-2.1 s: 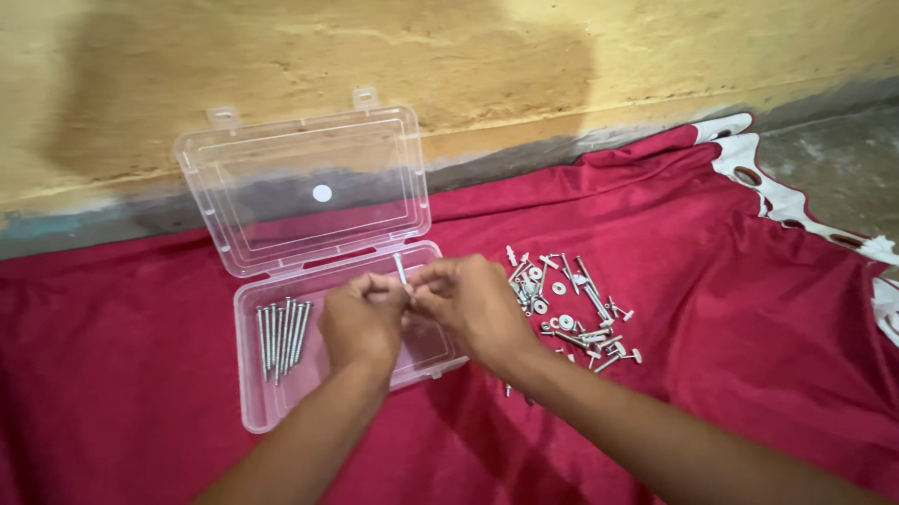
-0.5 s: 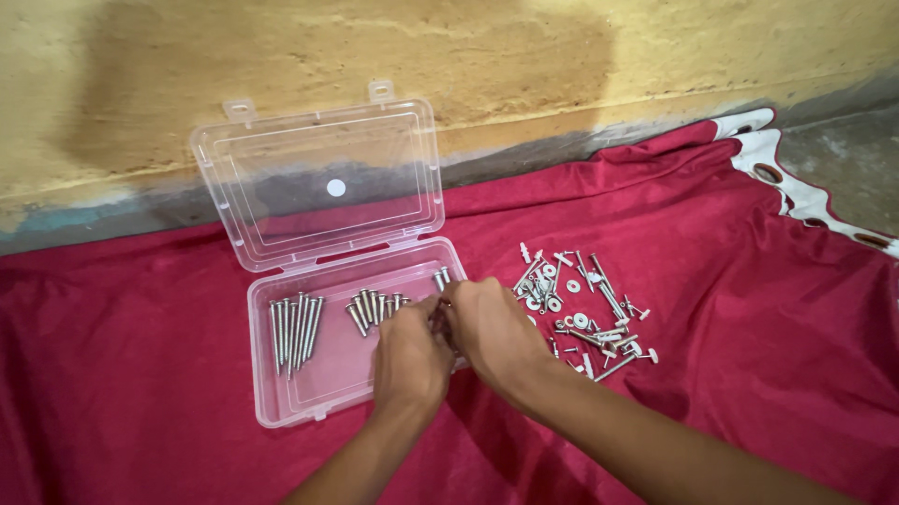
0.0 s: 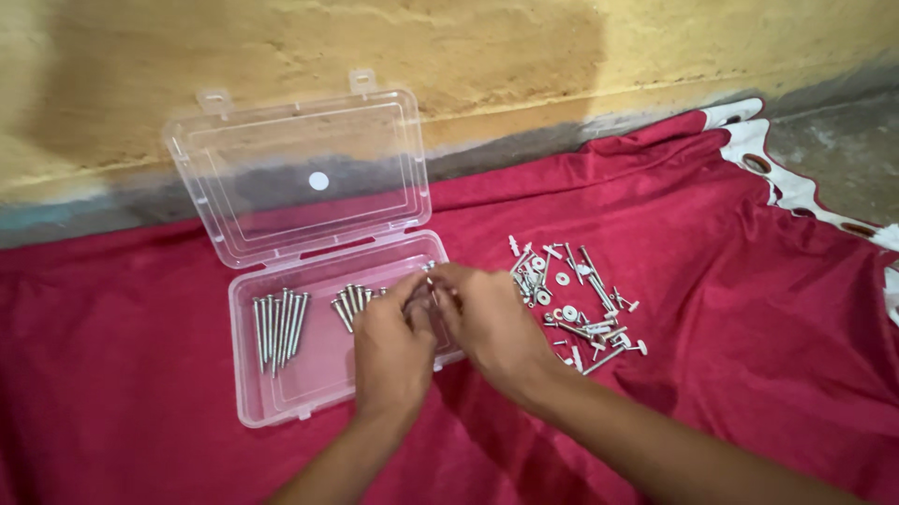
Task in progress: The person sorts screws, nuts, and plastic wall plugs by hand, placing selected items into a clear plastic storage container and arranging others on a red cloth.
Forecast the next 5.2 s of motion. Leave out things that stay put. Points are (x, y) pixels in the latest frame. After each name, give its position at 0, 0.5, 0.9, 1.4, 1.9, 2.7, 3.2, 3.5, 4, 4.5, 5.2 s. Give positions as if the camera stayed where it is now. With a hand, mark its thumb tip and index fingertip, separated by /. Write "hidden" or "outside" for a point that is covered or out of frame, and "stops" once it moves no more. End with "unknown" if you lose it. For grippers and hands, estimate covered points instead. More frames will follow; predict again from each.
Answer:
thick silver screw: hidden hidden (554, 374) (554, 374) (551, 362) (574, 371) (574, 389) (553, 332) (426, 273) stops
left hand: (418, 303)/(427, 267) (523, 298)/(516, 258) (599, 380)/(566, 366) (580, 398)/(547, 376) (567, 387)/(565, 363) (563, 400)/(572, 380) (565, 397)/(570, 394) (531, 342)/(543, 350) (396, 276)/(424, 277) (407, 278)/(426, 297) (417, 278)/(431, 317)
right hand: (446, 296)/(430, 284) (544, 291)/(522, 269) (599, 361)/(573, 353) (586, 375)/(562, 360) (565, 365)/(564, 350) (585, 383)/(580, 369) (588, 403)/(594, 382) (558, 359)/(552, 351) (432, 278)/(437, 278) (429, 290)/(433, 284) (435, 275)/(436, 270)

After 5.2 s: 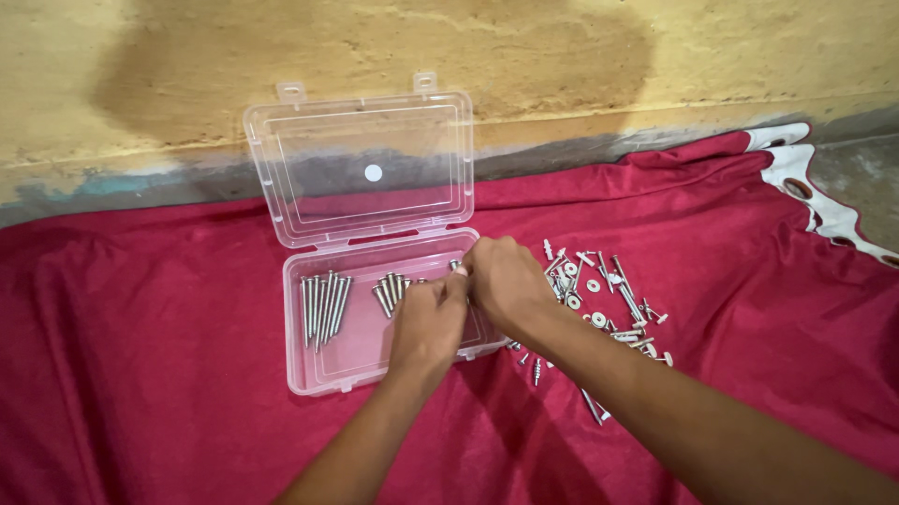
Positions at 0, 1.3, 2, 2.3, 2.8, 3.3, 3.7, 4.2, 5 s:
thin silver screw: (591, 407) hidden (587, 379) (587, 386) (532, 335) (429, 313) (359, 333) (349, 345) (353, 358)
left hand: (457, 272)/(465, 311) (579, 366)/(608, 396) (597, 384)/(607, 397) (571, 380)/(588, 414) (520, 352)/(527, 335) (379, 329)/(419, 323) (319, 310)/(350, 327) (322, 304)/(347, 345) (313, 301)/(343, 347)
right hand: (471, 272)/(472, 267) (593, 377)/(588, 368) (607, 398)/(606, 383) (602, 399)/(603, 401) (543, 357)/(538, 352) (432, 335)/(427, 301) (366, 344)/(350, 322) (362, 350)/(358, 346) (369, 351)/(364, 334)

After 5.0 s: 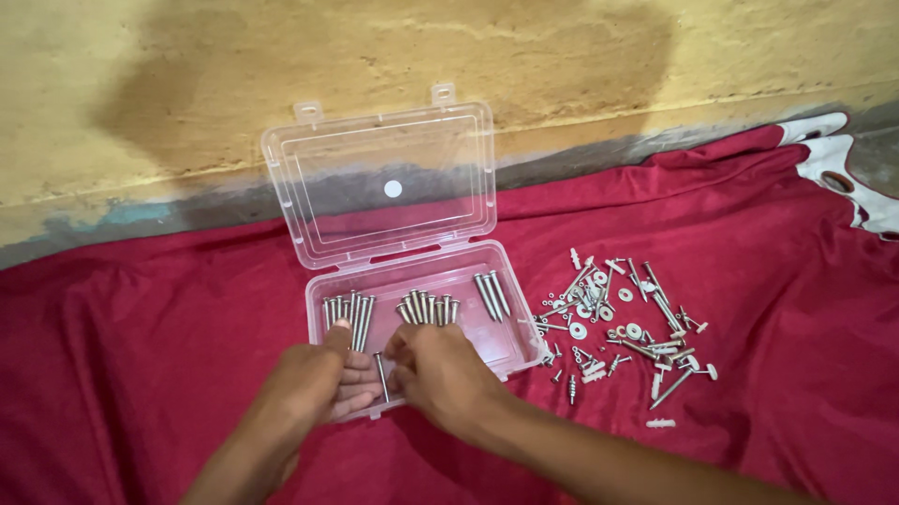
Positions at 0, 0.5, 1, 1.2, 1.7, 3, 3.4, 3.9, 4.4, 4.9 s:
long silver screw: (671, 389) (671, 389) (671, 389) (671, 389) (671, 389) (671, 389) (671, 389) (658, 391) (627, 368) (586, 364)
left hand: (340, 322)/(372, 366) (345, 320)/(365, 367) (451, 318)/(457, 306) (518, 337)/(522, 320) (594, 409)/(597, 383) (662, 366)/(662, 403) (663, 346)/(658, 392) (663, 358)/(642, 377) (628, 388)/(631, 395) (586, 401)/(574, 383)
right hand: (398, 372)/(392, 354) (406, 366)/(397, 360) (469, 327)/(461, 321) (532, 335)/(514, 331) (604, 400)/(587, 397) (663, 422)/(647, 398) (684, 413)/(655, 394) (670, 401)/(647, 399) (629, 410)/(624, 408) (593, 411)/(580, 395)

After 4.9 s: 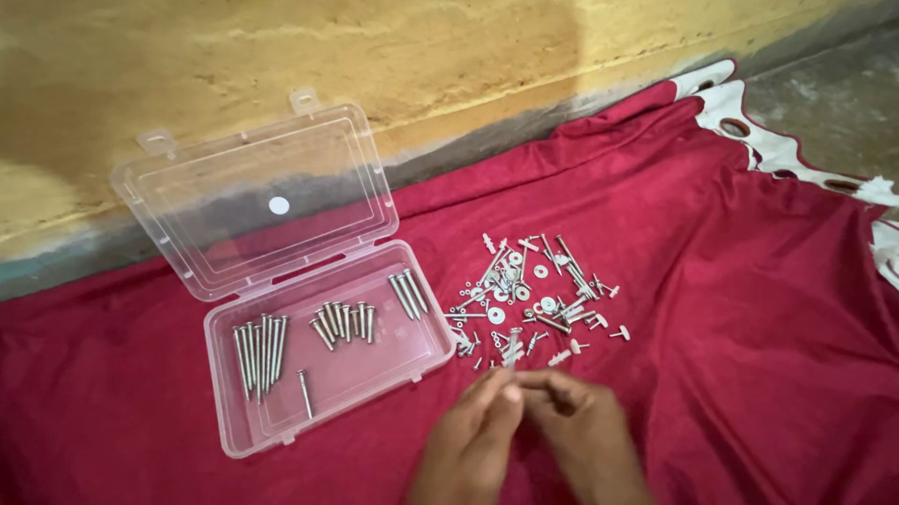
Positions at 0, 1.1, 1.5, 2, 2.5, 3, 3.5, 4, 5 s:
long silver screw: (511, 353) (251, 350) (244, 350) (241, 350) hidden hidden hidden hidden hidden
left hand: (506, 393)/(504, 374) (170, 359)/(242, 365) (180, 357)/(246, 368) (192, 359)/(243, 369) (185, 358)/(236, 359) (322, 280)/(351, 273) (508, 306)/(508, 294) (519, 312)/(508, 306) (466, 327)/(483, 313)
right hand: (524, 398)/(512, 383) (252, 380)/(257, 377) (254, 384)/(250, 382) (253, 385)/(241, 375) (244, 385)/(224, 354) (379, 285)/(360, 275) (503, 307)/(483, 297) (503, 314)/(484, 311) (493, 335)/(496, 333)

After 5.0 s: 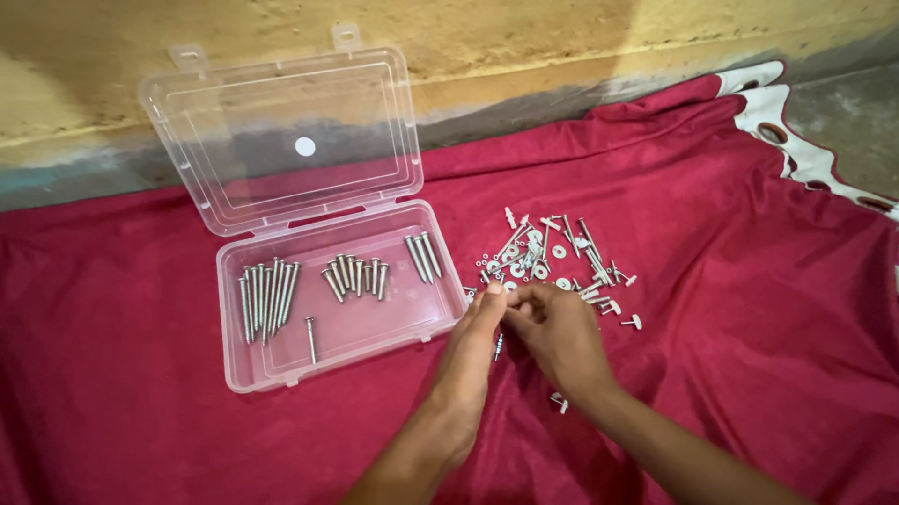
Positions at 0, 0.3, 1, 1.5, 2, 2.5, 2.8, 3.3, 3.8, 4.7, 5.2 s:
thin silver screw: hidden hidden (404, 290) (358, 307) (316, 309) (325, 323) (321, 325) (322, 335) (319, 335) (324, 343) (324, 343)
left hand: (487, 294)/(501, 286) (504, 312)/(533, 311) (370, 340)/(397, 312) (291, 352)/(357, 337) (238, 317)/(289, 340) (265, 294)/(296, 338) (272, 295)/(309, 338) (278, 308)/(312, 345) (279, 315)/(309, 348) (288, 337)/(300, 347) (299, 333)/(305, 343)
right hand: (508, 310)/(512, 309) (526, 330)/(521, 322) (409, 318)/(402, 300) (360, 343)/(356, 314) (321, 341)/(307, 279) (327, 354)/(328, 309) (322, 354)/(321, 313) (337, 345)/(341, 336) (316, 348)/(319, 319) (313, 338)/(312, 297) (367, 346)/(355, 298)

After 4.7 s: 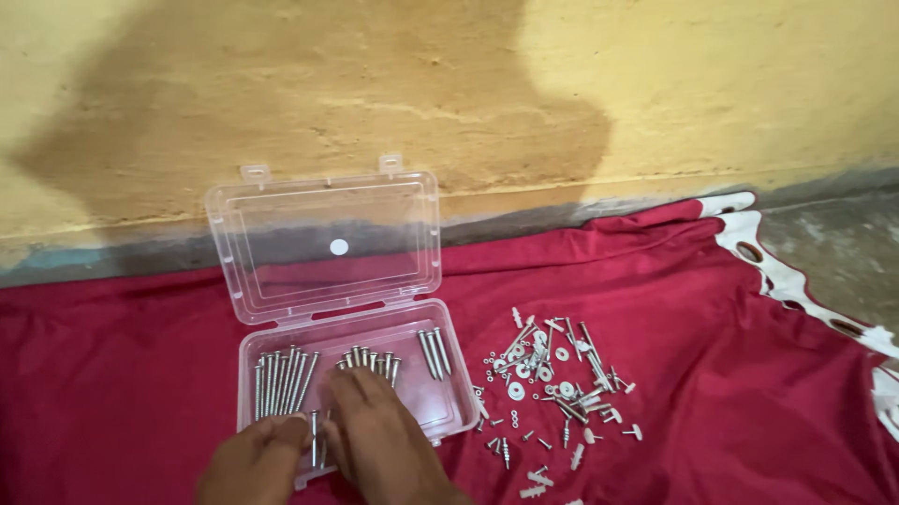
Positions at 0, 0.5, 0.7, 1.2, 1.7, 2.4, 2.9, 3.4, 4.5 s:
left hand: (295, 420)/(302, 428) (307, 417)/(308, 425) (313, 422)/(310, 432) (326, 443)/(309, 427) (450, 447)/(429, 393) (654, 382)/(634, 375) (611, 385)/(620, 384) (629, 362)/(630, 360) (608, 385)/(620, 380)
right hand: (329, 428)/(331, 388) (387, 445)/(378, 396) (347, 475)/(342, 433) outside/(326, 439) (440, 459)/(427, 390) (654, 397)/(634, 361) (662, 382)/(634, 361) (672, 388)/(648, 363) (654, 399)/(646, 388)

